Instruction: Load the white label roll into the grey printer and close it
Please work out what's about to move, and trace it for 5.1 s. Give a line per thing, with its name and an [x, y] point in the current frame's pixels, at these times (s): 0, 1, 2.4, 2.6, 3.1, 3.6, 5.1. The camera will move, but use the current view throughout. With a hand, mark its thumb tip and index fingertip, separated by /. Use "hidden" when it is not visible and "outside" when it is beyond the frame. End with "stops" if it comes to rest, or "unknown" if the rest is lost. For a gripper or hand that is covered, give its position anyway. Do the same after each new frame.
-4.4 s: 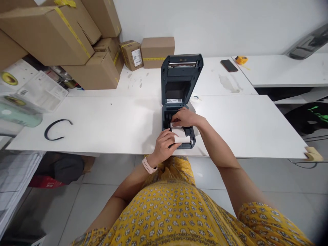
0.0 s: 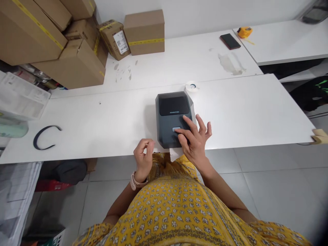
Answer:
grey label printer: [174, 119] [173, 101] [172, 101] [172, 101] [171, 101] [173, 103] [169, 102]
small narrow white paper roll: hidden [173, 122] [213, 115] [202, 110] stops
large wide white label roll: [192, 89] [192, 89] [192, 89] [192, 89] [192, 89] hidden [177, 156]
left hand: [151, 142]/[155, 143] [164, 119]/[157, 107] [158, 119]/[156, 106] [158, 120]/[157, 107] [159, 119]/[152, 104] [160, 120]/[153, 104] [157, 140]/[164, 125]
right hand: [179, 134]/[174, 131] [189, 79]/[196, 55] [212, 117]/[210, 109] [199, 113]/[200, 106] [193, 98]/[194, 82] unknown

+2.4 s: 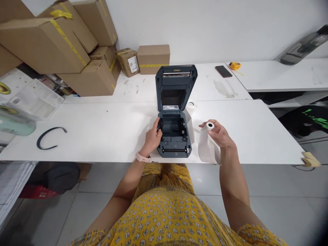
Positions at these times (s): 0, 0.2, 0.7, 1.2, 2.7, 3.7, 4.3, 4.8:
grey label printer: [173, 115] [173, 115] [172, 115] [173, 116] [170, 115] [174, 132] stops
small narrow white paper roll: [209, 130] [199, 125] stops
large wide white label roll: [191, 107] [191, 107] [191, 107] hidden [175, 166] stops
left hand: [159, 130]/[158, 118] [159, 130]/[159, 119] [160, 129]/[155, 115] [161, 130]/[156, 115] [156, 149]/[164, 135] [168, 145]/[159, 135] [173, 144]/[170, 141] [174, 146]/[173, 142]
right hand: [207, 131]/[206, 124] [197, 128]/[198, 122] [192, 114]/[193, 101] unknown

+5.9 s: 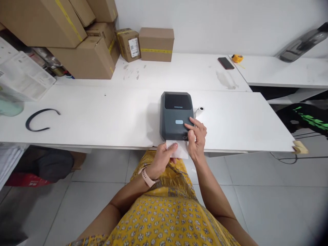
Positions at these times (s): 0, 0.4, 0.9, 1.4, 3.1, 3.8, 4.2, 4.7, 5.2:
grey label printer: [177, 115] [177, 114] [177, 112] [179, 113] [179, 114] [176, 95] [177, 96] [177, 96] [177, 101]
large wide white label roll: [178, 149] [177, 146] [177, 146] [177, 146] [177, 146] [177, 146] [177, 146] [174, 111] [224, 72]
left hand: [180, 142]/[177, 151] [156, 140]/[164, 143] [173, 134]/[161, 117] [171, 132]/[165, 115] unknown
right hand: [190, 131]/[183, 126] [182, 130]/[177, 123] [185, 130]/[182, 121] [198, 132]/[196, 115] [202, 128]/[198, 113] [208, 38]/[190, 48] [206, 54]/[198, 53] [172, 120]/[165, 108] [214, 93]/[211, 72]

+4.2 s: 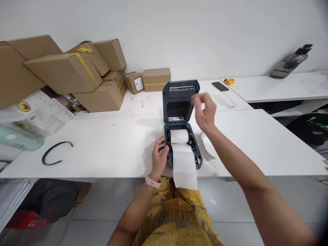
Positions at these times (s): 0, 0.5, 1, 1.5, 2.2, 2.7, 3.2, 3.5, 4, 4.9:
small narrow white paper roll: [202, 137] [202, 137] [202, 137] [202, 137] [202, 137] [202, 137] [199, 136] [179, 144] stops
large wide white label roll: [179, 137] [178, 138] [216, 111] [199, 116] [195, 115] [195, 118] stops
left hand: [168, 145]/[166, 139] [168, 143]/[167, 134] [167, 143]/[169, 137] [169, 144]/[170, 136] [169, 143]/[170, 134] [169, 144]/[170, 137] [169, 143]/[170, 137] [169, 142]/[170, 135] [166, 146]/[170, 134] [188, 173]/[190, 172]
right hand: [198, 92]/[192, 90] [177, 146]/[169, 134] [213, 122]/[207, 104] [196, 118]/[196, 109] [192, 116]/[195, 109] [209, 128]/[204, 124] [202, 143]/[193, 131] [177, 147]/[175, 144] [177, 144]/[174, 142] [195, 70]/[189, 70]

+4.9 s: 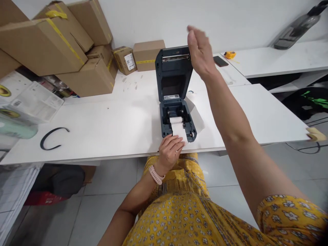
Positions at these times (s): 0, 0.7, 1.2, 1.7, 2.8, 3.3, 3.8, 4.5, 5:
grey label printer: [175, 101] [177, 118] [178, 117] [178, 117] [178, 117] [180, 114] [175, 102] stops
small narrow white paper roll: [176, 121] hidden hidden hidden hidden [182, 139] [182, 139] [175, 121] [181, 117]
left hand: [183, 145]/[185, 144] [186, 150]/[184, 144] [182, 149]/[177, 136] [168, 146]/[176, 154] [164, 141]/[164, 137] [164, 131]/[157, 116] [170, 119]/[162, 108] [169, 120]/[163, 103] [165, 120]/[155, 105]
right hand: [190, 30]/[184, 33] [195, 136]/[184, 126] [198, 135]/[184, 128] [200, 133]/[186, 127] [184, 128]/[178, 126] [206, 127]/[201, 107] [193, 55]/[195, 36] [173, 111]/[173, 114] [184, 122]/[177, 119]

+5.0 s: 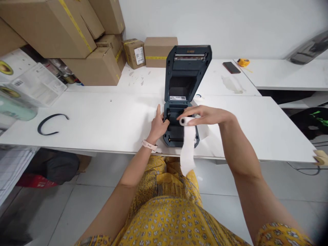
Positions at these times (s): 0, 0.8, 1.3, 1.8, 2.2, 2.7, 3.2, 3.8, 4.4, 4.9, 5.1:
grey label printer: [182, 103] [181, 104] [182, 104] [182, 105] [181, 101] [181, 100] [181, 101] [183, 120] stops
small narrow white paper roll: [187, 122] [206, 118] stops
large wide white label roll: [198, 98] [198, 98] [199, 98] [188, 107] [178, 116] [176, 118] [179, 117] [185, 152] [181, 156] stops
left hand: [168, 121]/[159, 104] [167, 121]/[165, 106] [167, 122]/[165, 105] [167, 122]/[164, 105] [167, 122]/[166, 106] [166, 121]/[167, 108] [165, 121]/[165, 110] [172, 156]/[179, 157] [177, 150]/[176, 134] [178, 146]/[178, 137] [178, 146]/[177, 135]
right hand: [189, 126]/[181, 122] [205, 122]/[203, 117] [197, 106]/[197, 96] unknown

